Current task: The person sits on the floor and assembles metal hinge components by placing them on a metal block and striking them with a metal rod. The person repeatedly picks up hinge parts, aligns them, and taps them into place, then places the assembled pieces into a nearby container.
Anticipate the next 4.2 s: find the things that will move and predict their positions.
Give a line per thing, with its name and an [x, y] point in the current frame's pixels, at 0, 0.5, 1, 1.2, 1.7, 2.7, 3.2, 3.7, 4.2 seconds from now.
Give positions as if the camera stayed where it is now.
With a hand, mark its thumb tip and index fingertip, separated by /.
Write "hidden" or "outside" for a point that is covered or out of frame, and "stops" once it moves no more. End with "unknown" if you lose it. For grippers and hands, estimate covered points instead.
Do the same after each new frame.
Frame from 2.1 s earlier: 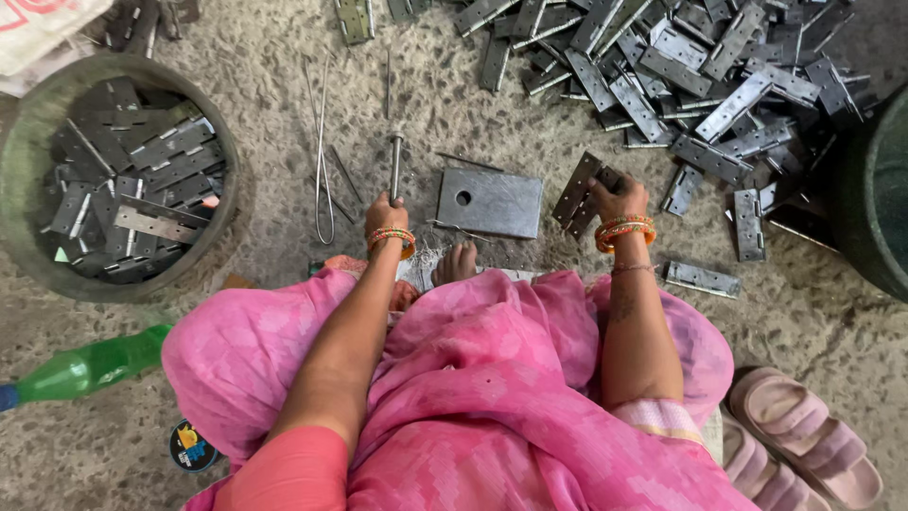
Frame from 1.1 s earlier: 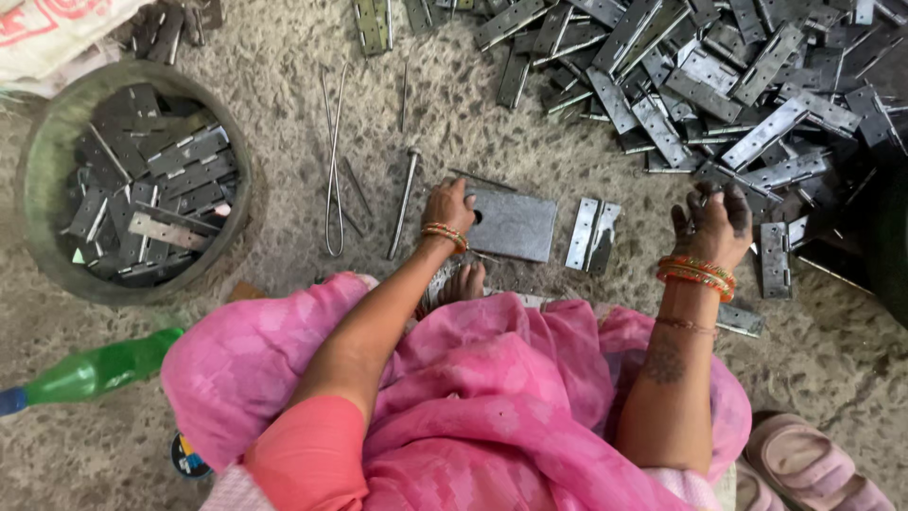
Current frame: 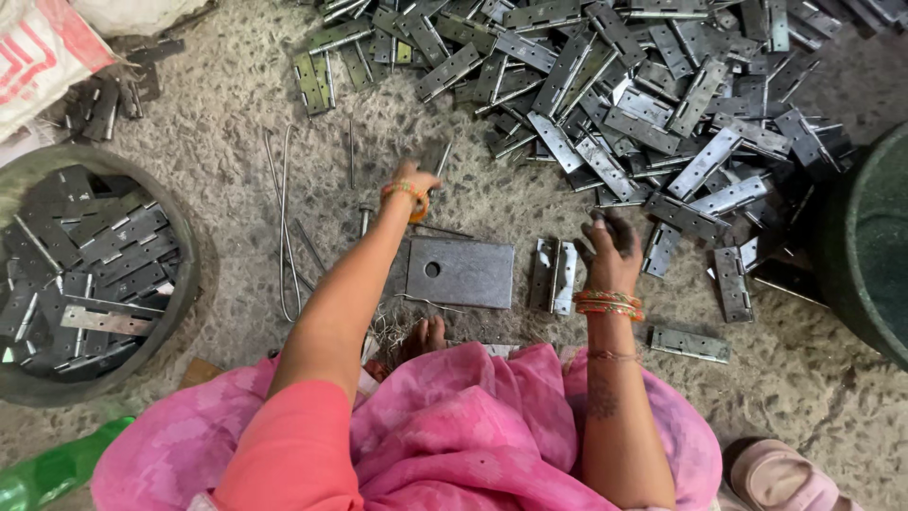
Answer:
dark steel hinge: [436, 159] [443, 180] [460, 235] [479, 243] [531, 226] [517, 235] [494, 255] [486, 271] [576, 266]
left hand: [448, 179]/[427, 165] [445, 175]/[437, 177] [446, 256]/[444, 241] [466, 260]/[457, 241] [542, 226]/[517, 222] [508, 216]/[503, 214] [491, 261]/[490, 254] [475, 277]/[485, 278] [468, 282]/[468, 281]
right hand: [600, 216]/[608, 203] [608, 216]/[613, 203] [539, 222]/[546, 209] [506, 249]/[512, 236] [535, 203]/[528, 209] [531, 215]/[516, 204] [514, 256]/[517, 260] [500, 271]/[495, 257] [580, 251]/[588, 238]

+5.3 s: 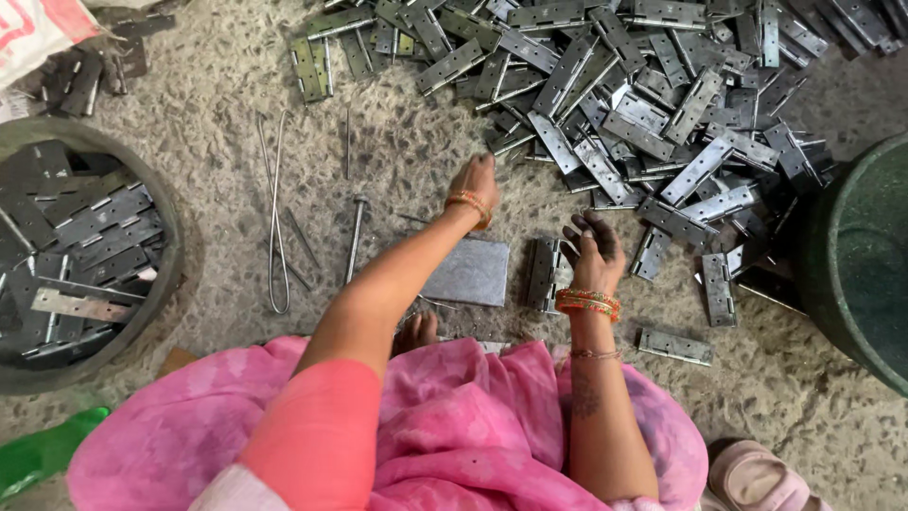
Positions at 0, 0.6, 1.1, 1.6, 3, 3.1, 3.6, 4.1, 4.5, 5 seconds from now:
grey steel hinge: [511, 138] [514, 140] [469, 193] [441, 138] [484, 247] [490, 244] [497, 256] [479, 255] [430, 193] [472, 249]
left hand: [489, 177]/[490, 157] [496, 150]/[500, 115] [472, 211]/[452, 200] [450, 167]/[434, 151] [475, 253]/[470, 247] [473, 255]/[470, 251] [481, 262]/[480, 254] [483, 269]/[474, 255] [444, 217]/[425, 197] [472, 269]/[456, 253]
right hand: [587, 226]/[589, 208] [573, 229]/[572, 211] [571, 219]/[570, 202] [558, 208]/[555, 192] [484, 214]/[478, 211] [487, 215]/[485, 210] [503, 223]/[500, 215] [498, 221]/[486, 236] [562, 222]/[535, 219] [485, 235]/[482, 241]

